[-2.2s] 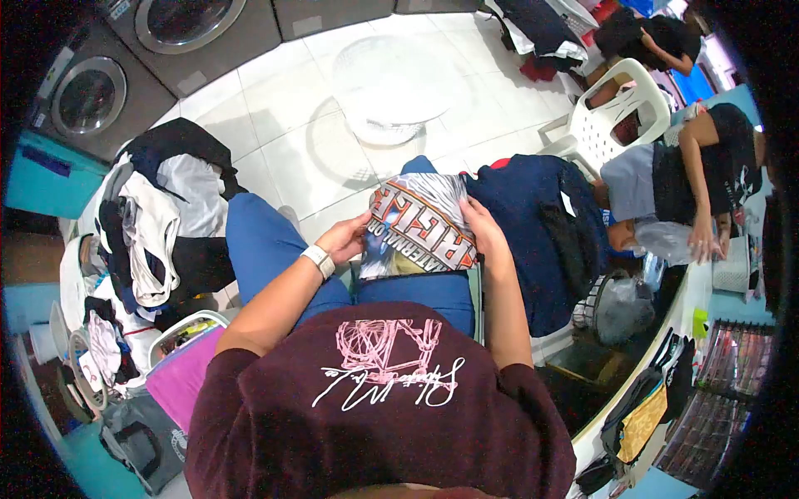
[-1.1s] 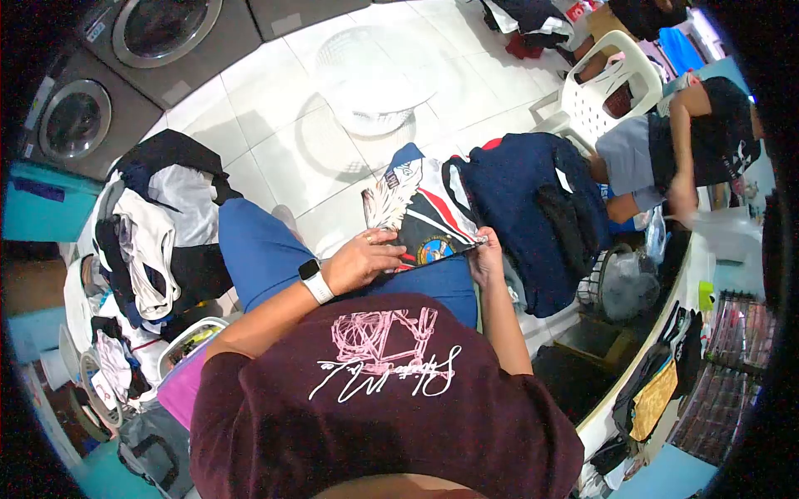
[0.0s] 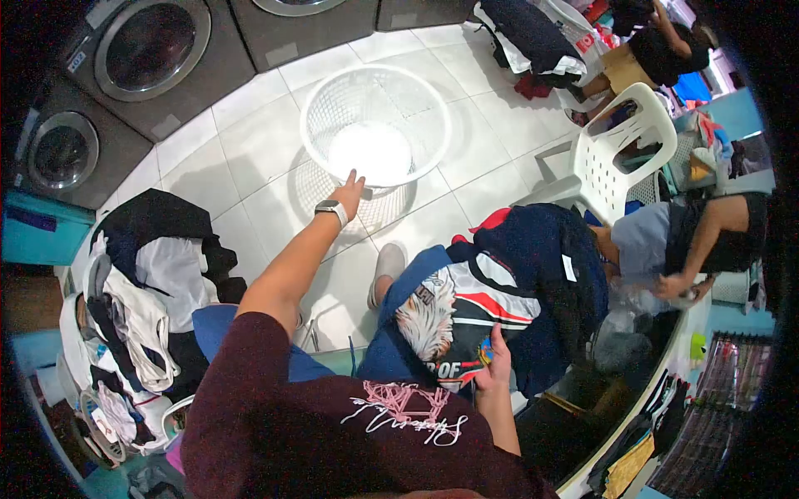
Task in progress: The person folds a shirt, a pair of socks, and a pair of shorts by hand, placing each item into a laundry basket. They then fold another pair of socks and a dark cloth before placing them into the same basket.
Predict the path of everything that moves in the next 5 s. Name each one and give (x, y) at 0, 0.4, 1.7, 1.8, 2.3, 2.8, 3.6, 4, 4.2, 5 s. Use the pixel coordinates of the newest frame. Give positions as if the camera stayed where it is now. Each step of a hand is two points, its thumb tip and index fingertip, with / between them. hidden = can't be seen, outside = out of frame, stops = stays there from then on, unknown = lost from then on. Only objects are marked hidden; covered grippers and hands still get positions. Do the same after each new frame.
graphic printed shirt: (464, 318) (464, 275) (351, 197) stops
white round laundry basket: (376, 127) (365, 137) (355, 170) stops
black sock: (104, 318) (104, 318) (104, 318) (104, 318) (104, 318) (104, 318) (84, 338) (165, 351) (183, 359) (224, 367)
left hand: (354, 199)/(362, 183) (333, 207)/(345, 189) (248, 352)/(243, 341) (250, 353)/(244, 343) (262, 357)/(257, 350) (164, 324)/(147, 301) (61, 346)/(67, 338) (98, 370)/(114, 358) (114, 362)/(123, 348) (265, 435)/(232, 389)
right hand: (497, 323)/(475, 317) (501, 276)/(479, 270) (394, 195)/(398, 194) (403, 199)/(411, 187) (414, 274)/(429, 255) (413, 271)/(426, 254) (408, 261)/(421, 245) (214, 394)/(197, 361) (208, 402)/(201, 377) (251, 401)/(232, 378)

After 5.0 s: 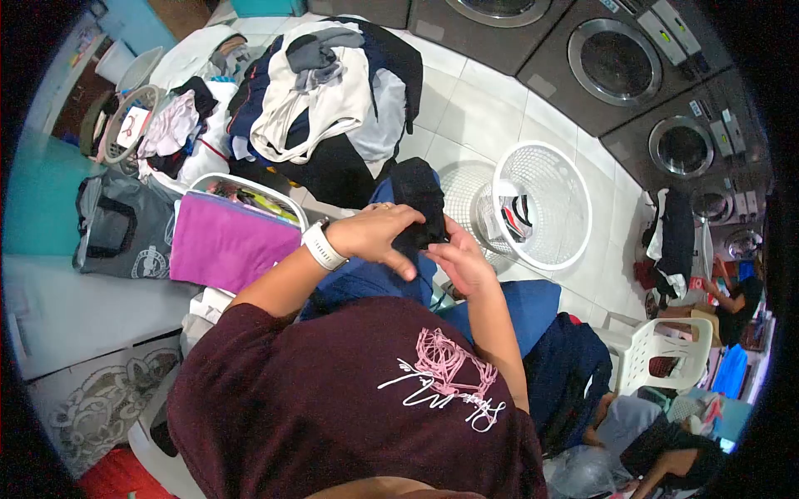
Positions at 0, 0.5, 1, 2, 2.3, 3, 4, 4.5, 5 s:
black sock: (419, 202) (416, 195) (426, 205) (470, 223) (469, 231) (482, 247) (474, 256) (471, 252) (462, 256)
left hand: (412, 275)/(422, 219) (426, 230)/(421, 223) (418, 242)/(420, 228) (444, 234)/(454, 219) (473, 260)/(474, 247) (483, 263)/(487, 252) (491, 256)/(486, 249) (488, 240)/(483, 242) (472, 250)/(473, 253)
right hand: (433, 242)/(429, 214) (427, 236)/(426, 221) (443, 245)/(442, 221) (464, 235)/(485, 221) (482, 243)/(488, 238) (498, 254)/(503, 247) (486, 262)/(487, 253) (482, 265)/(482, 253) (484, 274)/(478, 253)

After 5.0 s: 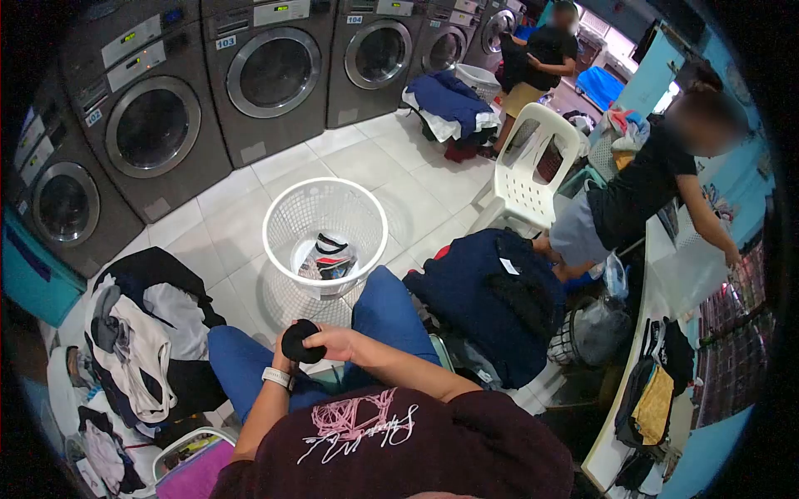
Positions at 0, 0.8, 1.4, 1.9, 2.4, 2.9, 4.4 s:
black sock: (302, 342) (301, 340) (325, 307) (325, 306) (317, 317) (321, 315) (271, 285)
left hand: (303, 330)/(309, 329) (315, 349)/(320, 347) (293, 314)/(289, 304) (294, 314)/(295, 307) (285, 312)/(292, 305) (305, 349)/(287, 308) (180, 293)/(186, 291)
right hand: (306, 345)/(291, 337) (303, 342)/(294, 343) (307, 298)/(306, 294) (306, 308)/(304, 303) (313, 305)/(305, 306) (312, 304)/(302, 306) (369, 255)/(369, 250)

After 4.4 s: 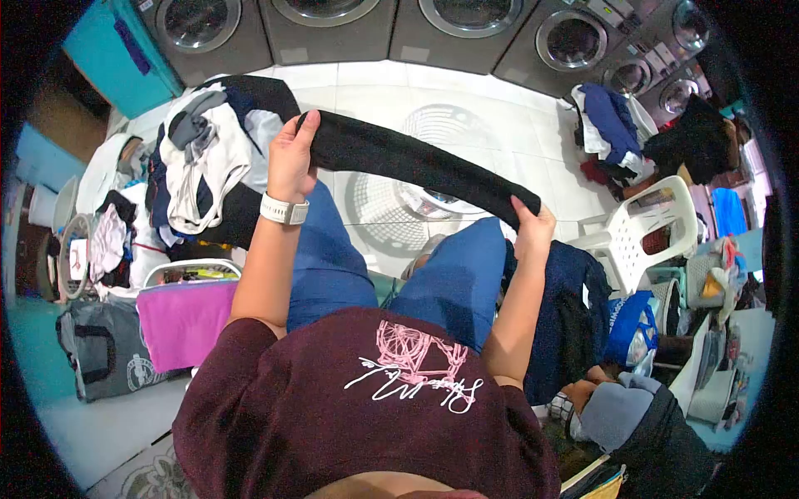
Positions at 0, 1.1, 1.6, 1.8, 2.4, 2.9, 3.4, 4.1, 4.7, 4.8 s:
black sock: (418, 162) (337, 238) (326, 229) (321, 228) (296, 231) stops
gray sock with black toe and heel: (187, 126) (187, 126) (187, 126) (187, 126) (187, 126) (172, 115) (327, 156) (425, 187) (434, 164) (430, 168)
left hand: (317, 115)/(324, 117) (303, 227)/(297, 225) (272, 212)/(275, 225) (277, 225)/(276, 233) (220, 152)/(222, 148) (163, 115)/(157, 113) (298, 145)/(322, 125) (357, 215)/(393, 200) (429, 187)/(424, 167) (424, 183)/(422, 169)
right hand: (511, 198)/(513, 194) (380, 234)/(398, 251) (378, 240)/(393, 251) (376, 231)/(389, 247) (372, 237)/(376, 239) (385, 228)/(384, 230) (361, 180)/(353, 155) (468, 168)/(470, 153) (433, 203)/(437, 179) (433, 204)/(438, 183)

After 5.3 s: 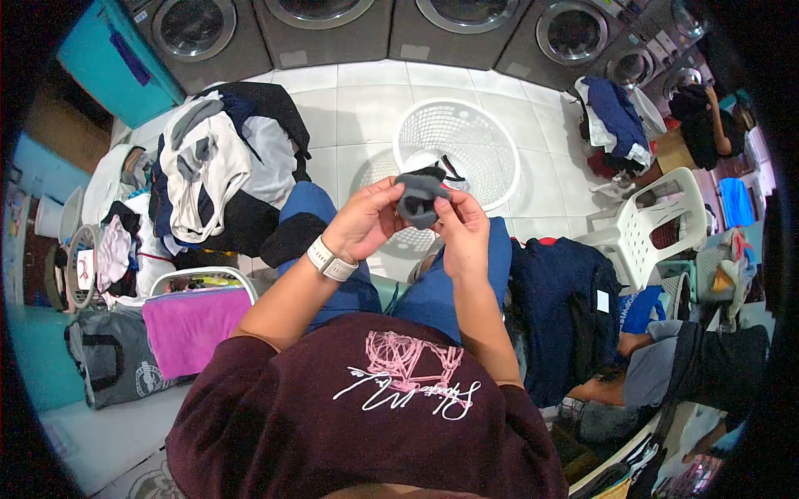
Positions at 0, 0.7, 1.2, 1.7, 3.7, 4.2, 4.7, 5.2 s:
gray sock with black toe and heel: (421, 197) (412, 220) (405, 218) (416, 223) (436, 296) (438, 223) (403, 188) (324, 197)
left hand: (402, 184)/(416, 179) (405, 233)/(408, 216) (391, 223)/(394, 210) (420, 211)/(420, 211) (411, 266)/(427, 266) (431, 187)/(439, 189) (339, 137)/(353, 143) (266, 165)/(266, 166)
right hand: (437, 200)/(437, 194) (430, 222)/(435, 206) (422, 224)/(432, 211) (429, 220)/(428, 208) (448, 304)/(410, 279) (453, 233)/(432, 213) (474, 200)/(468, 197) (408, 187)/(405, 185)

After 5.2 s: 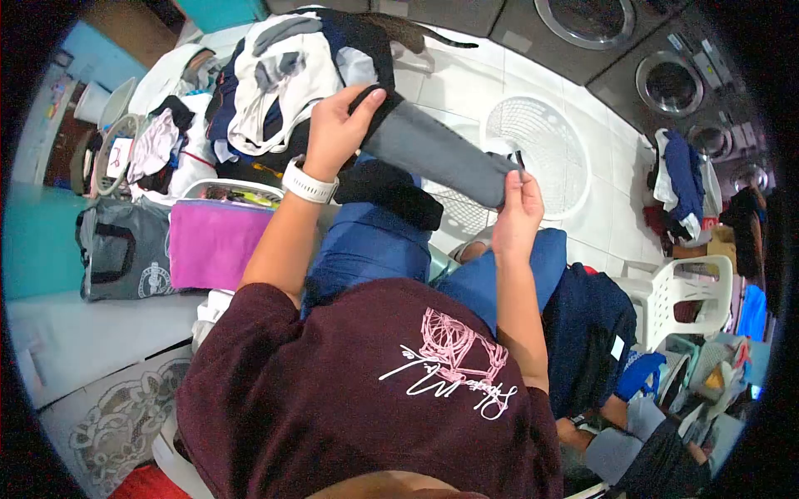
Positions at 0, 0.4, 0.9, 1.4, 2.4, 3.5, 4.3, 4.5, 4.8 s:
gray sock with black toe and heel: (434, 150) (380, 198) (378, 191) stops
light gray patterned sock: (278, 67) (278, 67) (278, 67) (290, 48) (493, 204) (471, 231) (475, 219) (478, 223) (472, 211)
left hand: (381, 95)/(376, 97) (349, 174)/(341, 187) (334, 128)/(330, 129) (292, 52)/(290, 48) (490, 218)/(488, 204) (496, 269)/(489, 241) (464, 219)/(467, 207) (467, 223)/(474, 214) (456, 207)/(474, 200)
right hand: (513, 173)/(509, 169) (421, 208)/(414, 196) (425, 201)/(427, 185) (441, 186)/(443, 176) (499, 210)/(510, 198) (476, 240)/(481, 229) (498, 242)/(515, 232) (495, 238)/(512, 229) (480, 235)/(498, 223)

